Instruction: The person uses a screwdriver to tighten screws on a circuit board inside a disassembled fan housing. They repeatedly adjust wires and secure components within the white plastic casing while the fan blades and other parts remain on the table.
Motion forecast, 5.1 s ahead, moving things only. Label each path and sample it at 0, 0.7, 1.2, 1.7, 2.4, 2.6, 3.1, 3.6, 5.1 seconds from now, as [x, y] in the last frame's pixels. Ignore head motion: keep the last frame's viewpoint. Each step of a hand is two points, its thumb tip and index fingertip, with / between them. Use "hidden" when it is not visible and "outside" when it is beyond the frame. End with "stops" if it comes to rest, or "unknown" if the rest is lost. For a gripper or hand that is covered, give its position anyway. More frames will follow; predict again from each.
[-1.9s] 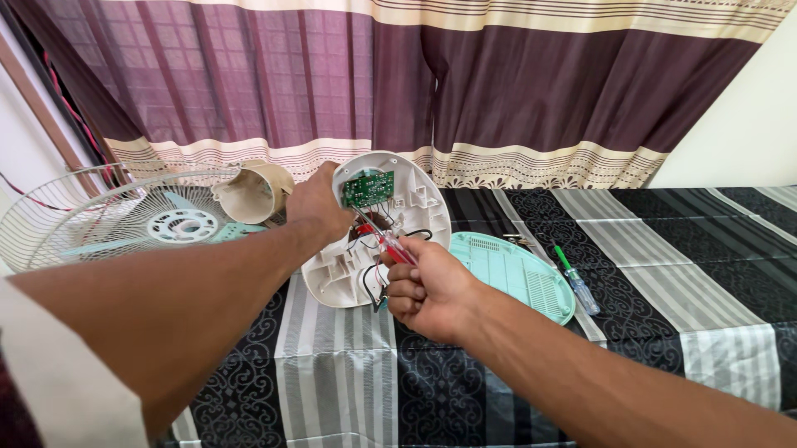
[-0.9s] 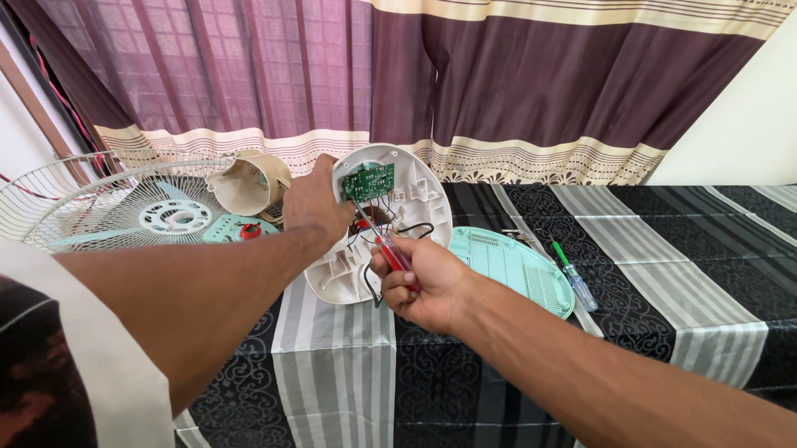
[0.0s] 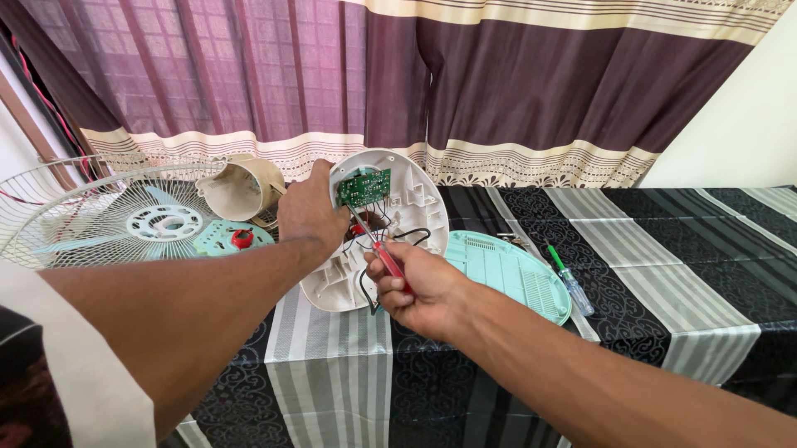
right hand: [386, 245]/[375, 258] [381, 257]/[389, 269] [377, 254]/[393, 258] [381, 240]/[378, 252] [372, 252]/[373, 267] [380, 238]/[377, 248] [374, 253]/[392, 247] [376, 241]/[374, 254] [373, 250]/[383, 258]

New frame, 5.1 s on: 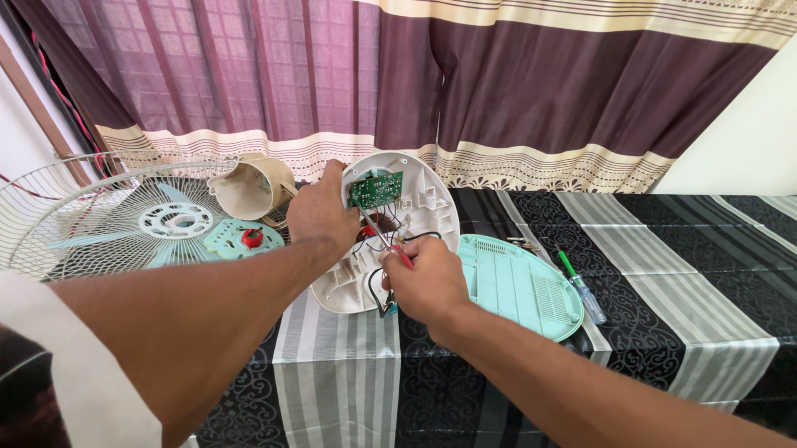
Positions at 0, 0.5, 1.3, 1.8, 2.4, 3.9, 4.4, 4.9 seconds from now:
red-handled screwdriver: [392, 248] [387, 245] [385, 241] [386, 245] [391, 248] [398, 258] [445, 258] [503, 237]
left hand: [356, 210]/[340, 176] [355, 209]/[338, 176] [357, 212]/[339, 177] [355, 213]/[340, 175] [356, 213]/[340, 178] [369, 220]/[339, 170] [429, 239]/[409, 213] [510, 274]/[492, 248]
right hand: [386, 256]/[395, 265] [381, 264]/[401, 258] [386, 249]/[389, 269] [383, 242]/[393, 258] [388, 235]/[393, 251] [395, 260]/[408, 280] [445, 245]/[435, 268] [509, 226]/[492, 254]

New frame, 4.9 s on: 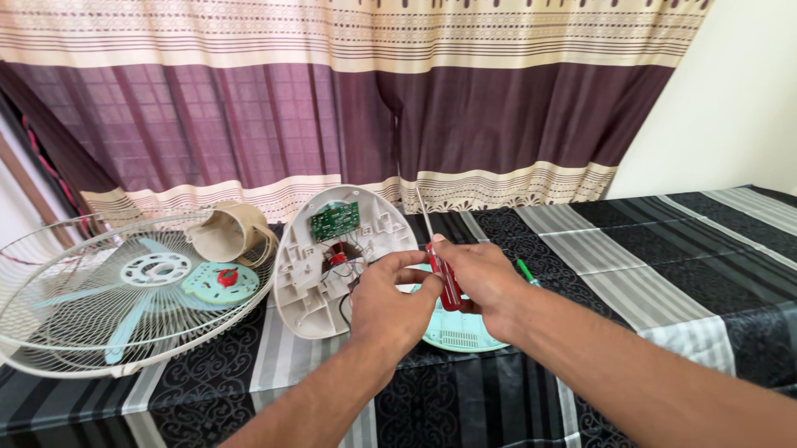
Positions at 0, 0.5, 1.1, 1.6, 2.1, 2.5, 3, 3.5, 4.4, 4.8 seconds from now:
red-handled screwdriver: [435, 249] [460, 244] [473, 242] [477, 238] [475, 253] [470, 274] [472, 280] [475, 272] stops
left hand: [436, 279]/[424, 259] [468, 285]/[449, 255] [463, 276]/[459, 262] [464, 274]/[458, 258] [457, 281]/[454, 270] [458, 295]/[456, 286] [465, 298]/[462, 289] [476, 266]/[466, 260] [507, 240]/[503, 235] [504, 242]/[499, 239]
right hand: [438, 238]/[427, 265] [458, 237]/[457, 267] [467, 238]/[468, 258] [472, 236]/[469, 252] [471, 254]/[470, 268] [468, 274]/[471, 287] [468, 279]/[475, 291] [491, 247]/[493, 257] [511, 244]/[512, 240] [508, 245]/[508, 242]

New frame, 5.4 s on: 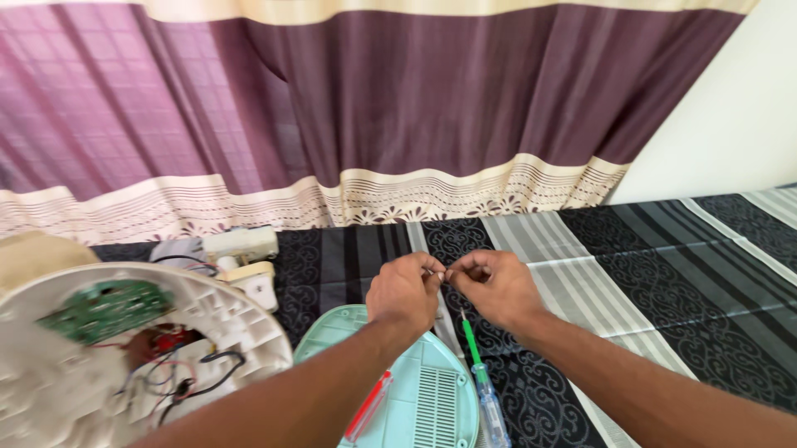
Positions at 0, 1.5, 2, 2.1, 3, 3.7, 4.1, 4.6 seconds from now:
white plastic fan housing with circuit board: [137, 361] [137, 361] [151, 361] [150, 361] [154, 363] stops
small metal screw: [446, 273] [74, 373] [75, 363] [77, 356] hidden hidden hidden hidden
left hand: [440, 277]/[437, 275] outside [3, 373]/[4, 280] [5, 366]/[9, 279] [20, 376]/[4, 279] [27, 368]/[5, 285] [19, 368]/[9, 287] [11, 376]/outside
right hand: [452, 277]/[452, 277] [68, 387]/[92, 382] [69, 374]/[91, 364] [75, 371]/[93, 358] [68, 355]/[98, 343] [70, 349]/[104, 349] [72, 349]/[103, 340] [86, 351]/[121, 339]

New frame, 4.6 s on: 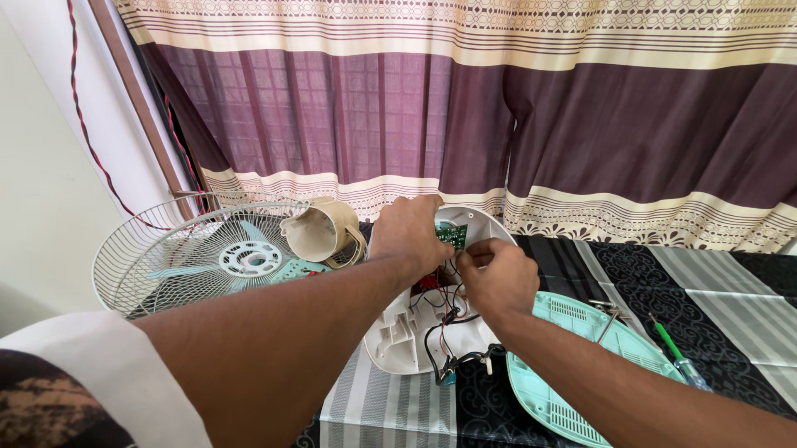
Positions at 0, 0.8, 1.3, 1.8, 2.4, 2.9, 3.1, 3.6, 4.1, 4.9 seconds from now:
left hand: [450, 254]/[439, 203] [452, 253]/[440, 209] [454, 252]/[439, 211] [449, 251]/[441, 209] [450, 251]/[440, 206] [449, 252]/[439, 207] [449, 252]/[439, 210] [449, 254]/[438, 210] [447, 254]/[437, 211] [448, 259]/[429, 229]
right hand: [461, 255]/[468, 256] [462, 254]/[468, 253] [458, 249]/[465, 257] [462, 249]/[465, 255] [462, 250]/[465, 254] [462, 253]/[466, 252] [463, 250]/[464, 257] [460, 254]/[466, 251] [464, 265]/[470, 258] [495, 276]/[500, 263]

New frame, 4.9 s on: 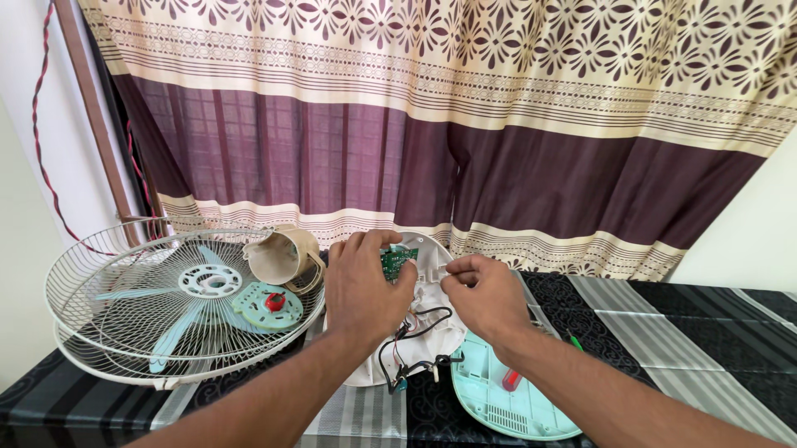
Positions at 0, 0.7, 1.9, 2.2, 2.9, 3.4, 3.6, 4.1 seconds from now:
red-handled screwdriver: [514, 370] [514, 370] [514, 370] [533, 352] [534, 325] [503, 306] [482, 310] [460, 319]
left hand: [409, 266]/[394, 242] [508, 295]/[496, 279] [532, 360]/[519, 342] [534, 370]/[519, 345] [520, 358]/[507, 320] [499, 342]/[494, 316] [477, 322]/[471, 310] [465, 322]/[464, 330]
right hand: [445, 281]/[450, 273] [529, 305]/[535, 293] [542, 353]/[536, 360] [541, 354]/[533, 362] [536, 319]/[531, 333] [496, 311]/[494, 324] [475, 320]/[477, 329] [462, 334]/[481, 343]

